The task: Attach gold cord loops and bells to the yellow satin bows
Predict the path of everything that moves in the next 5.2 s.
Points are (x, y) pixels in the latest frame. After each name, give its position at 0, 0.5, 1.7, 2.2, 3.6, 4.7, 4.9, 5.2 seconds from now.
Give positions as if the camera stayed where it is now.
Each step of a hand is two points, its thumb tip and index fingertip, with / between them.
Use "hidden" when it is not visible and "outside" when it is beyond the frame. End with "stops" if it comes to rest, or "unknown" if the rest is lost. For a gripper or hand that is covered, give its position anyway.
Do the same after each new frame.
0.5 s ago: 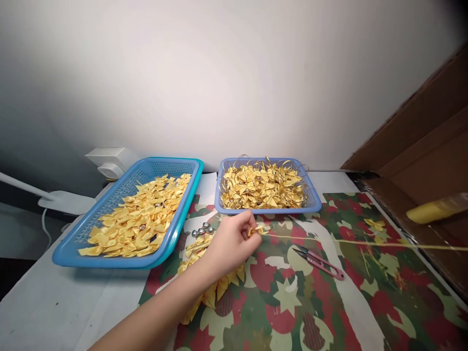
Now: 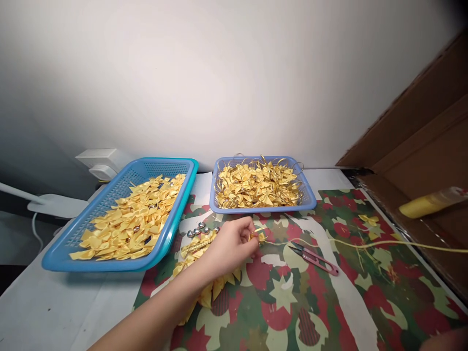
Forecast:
yellow satin bow with gold loop and bell: (259, 237) (260, 225) (259, 219) (259, 218) (257, 221) (258, 215) stops
left hand: (259, 242)/(254, 241) (265, 229)/(256, 228) (251, 219)/(252, 223) (261, 222)/(257, 226) (253, 223)/(252, 222) (252, 217)/(250, 220) (254, 218)/(251, 223) (254, 219)/(250, 225)

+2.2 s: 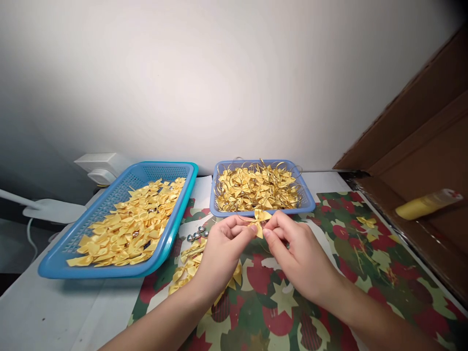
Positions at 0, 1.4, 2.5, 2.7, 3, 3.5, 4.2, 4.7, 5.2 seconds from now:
left hand: (262, 225)/(258, 229) (254, 226)/(253, 225) (252, 221)/(250, 223) (255, 222)/(251, 226) (254, 222)/(251, 228) (252, 222)/(252, 225) (256, 226)/(253, 234) (255, 227)/(255, 238) (256, 223)/(254, 227)
right hand: (266, 230)/(271, 244) (263, 232)/(269, 247) (265, 230)/(268, 245) (265, 232)/(268, 247) (266, 235)/(268, 249) (266, 235)/(268, 249) (264, 238)/(266, 252) (263, 237)/(265, 253) (262, 231)/(263, 246)

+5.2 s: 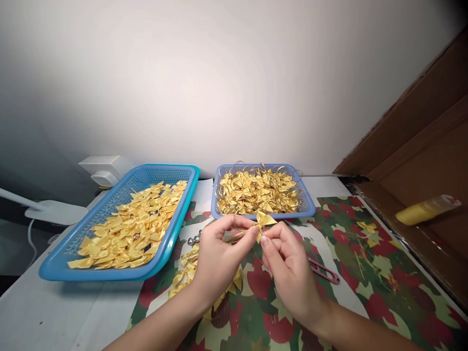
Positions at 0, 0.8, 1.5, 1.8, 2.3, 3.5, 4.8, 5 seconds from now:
left hand: (257, 226)/(255, 230) (259, 227)/(257, 233) (259, 232)/(254, 237) (254, 231)/(254, 238) (252, 237)/(254, 242) (248, 230)/(246, 241) (266, 235)/(264, 234) (264, 231)/(261, 237)

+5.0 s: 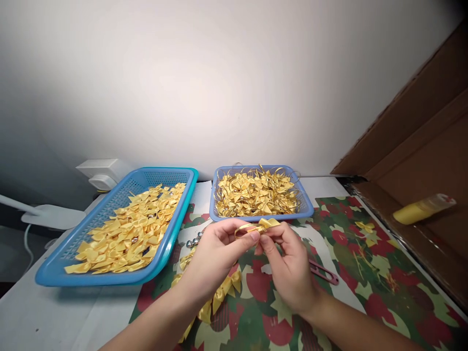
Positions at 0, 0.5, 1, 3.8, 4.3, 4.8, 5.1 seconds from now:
yellow satin bow with gold loop and bell: (262, 227) (250, 223) (257, 225) (265, 270) (263, 274) (259, 273) (256, 288)
left hand: (262, 232)/(259, 239) (249, 226)/(247, 229) (249, 231)/(249, 234) (251, 270)/(257, 278) (247, 269)/(254, 273) (335, 340)/(332, 297) (225, 201)/(223, 228)
right hand: (264, 235)/(262, 244) (270, 234)/(267, 234) (275, 236)/(263, 233) unknown

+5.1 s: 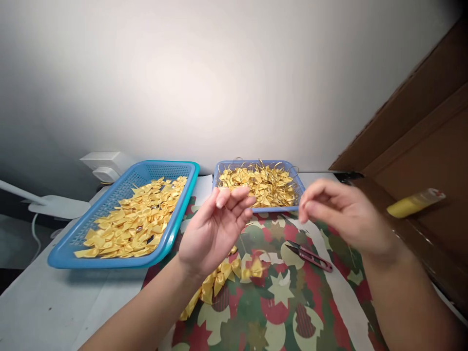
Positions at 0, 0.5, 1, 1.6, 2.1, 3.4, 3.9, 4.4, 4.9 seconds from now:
yellow satin bow with gold loop and bell: (254, 269) (273, 262) hidden hidden (249, 246) (257, 255) (271, 253) (284, 252) (276, 251)
needle with yellow thread: hidden hidden (255, 212) (261, 213) (261, 216) (253, 224) (284, 233) (300, 216) (293, 215)
left hand: (226, 189)/(225, 213) (286, 242)/(286, 268) (263, 221)/(264, 247) (257, 225)/(252, 257) (258, 220)/(253, 245) (257, 227)/(268, 260) (267, 247)/(280, 241) (263, 258)/(273, 253) (268, 250)/(270, 253)
right hand: (305, 200)/(306, 206) (275, 201)/(268, 196) (265, 218)/(247, 207) (263, 216)/(251, 203) (270, 216)/(264, 221) (259, 227)/(250, 235) (302, 227)/(308, 238) (330, 186)/(331, 194) (315, 189)/(315, 196)

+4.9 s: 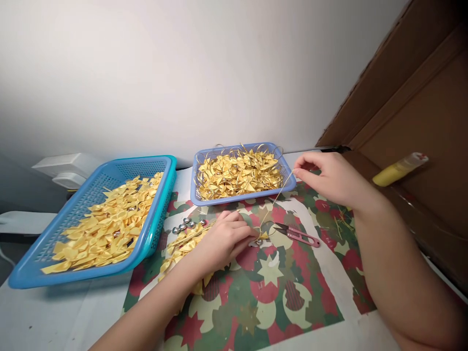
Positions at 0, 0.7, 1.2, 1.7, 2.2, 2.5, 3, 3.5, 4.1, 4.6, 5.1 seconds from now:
yellow satin bow with gold loop and bell: (261, 238) (263, 231) (255, 238) (255, 231) (260, 231) (264, 228) (258, 229) (260, 230) stops
needle with yellow thread: (276, 199) (284, 188) (277, 194) (274, 195) (283, 188) (289, 185) (294, 192) (294, 190) (300, 180) (291, 195) (284, 202)
left hand: (254, 237)/(257, 239) (253, 242)/(255, 242) (247, 238)/(251, 244) (248, 238)/(258, 237) (248, 229)/(263, 222) (267, 220)/(274, 204) (252, 226)/(255, 223) (255, 221)/(252, 230) (295, 198)/(293, 191) (290, 180)/(293, 197) (284, 180)/(291, 196)
right hand: (296, 169)/(297, 177) (306, 159)/(304, 164) (298, 166)/(296, 171) (292, 169)/(290, 174) (305, 163)/(304, 168) (309, 162)/(308, 166) (315, 162)/(316, 167) (312, 162)/(313, 168) (311, 162)/(307, 168) (305, 190)/(306, 196) (267, 212)/(269, 218)

